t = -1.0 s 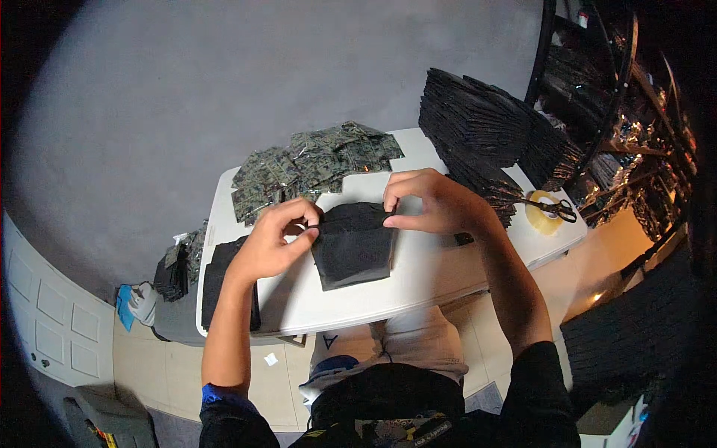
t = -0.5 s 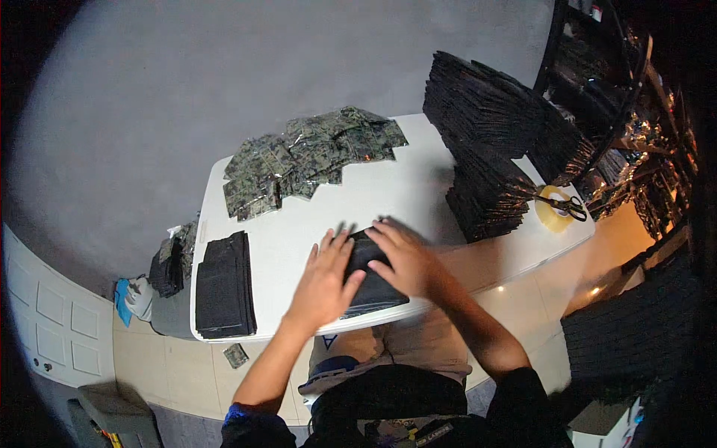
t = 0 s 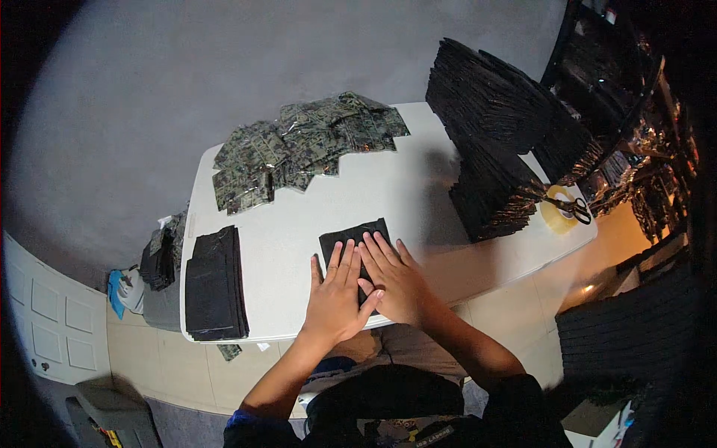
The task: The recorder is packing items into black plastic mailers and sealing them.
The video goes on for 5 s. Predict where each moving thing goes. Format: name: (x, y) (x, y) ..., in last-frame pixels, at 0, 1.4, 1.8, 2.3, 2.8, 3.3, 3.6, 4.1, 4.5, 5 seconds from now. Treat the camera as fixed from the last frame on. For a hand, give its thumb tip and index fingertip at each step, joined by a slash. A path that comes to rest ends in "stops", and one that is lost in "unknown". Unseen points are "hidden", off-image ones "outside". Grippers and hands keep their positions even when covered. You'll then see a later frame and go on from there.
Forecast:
black plastic mailer: (358, 260) (346, 233) (367, 239) (363, 241) (368, 244) (362, 236) (361, 236) (354, 233) (359, 232) (354, 237)
left hand: (380, 292)/(354, 247) (302, 225)/(312, 227) (328, 227)/(322, 221) (324, 235)/(323, 229) (328, 229)/(326, 223) (323, 246)/(327, 246) (324, 220)/(323, 220) (300, 204)/(309, 210) (315, 204)/(321, 210) (310, 220)/(311, 218)
right hand: (362, 282)/(364, 245) (377, 251)/(379, 248) (392, 213)/(394, 214) (386, 212)/(392, 205) (394, 204)/(399, 200) (404, 188)/(407, 183) (389, 193)/(394, 187) (399, 235)/(404, 252) (394, 192)/(400, 192) (395, 198)/(406, 199)

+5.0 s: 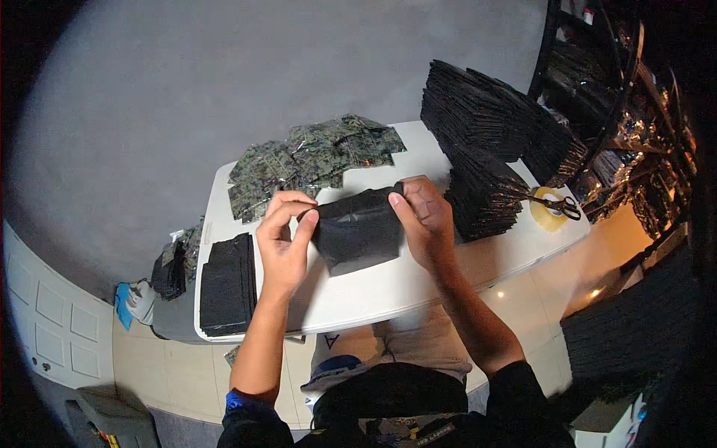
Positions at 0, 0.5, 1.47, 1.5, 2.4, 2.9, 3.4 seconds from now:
black plastic mailer: (356, 231) (367, 271) (364, 269) (364, 269) (357, 207) (376, 246) (379, 250)
left hand: (320, 217)/(320, 216) (324, 234)/(321, 229) (381, 296)/(363, 254) (381, 296)/(363, 255) (328, 226)/(320, 198) (375, 257)/(367, 231) (389, 252)/(368, 217)
right hand: (390, 198)/(399, 199) (384, 225)/(391, 214) (366, 291)/(372, 253) (366, 292)/(372, 254) (389, 207)/(392, 175) (385, 253)/(383, 232) (373, 246)/(378, 215)

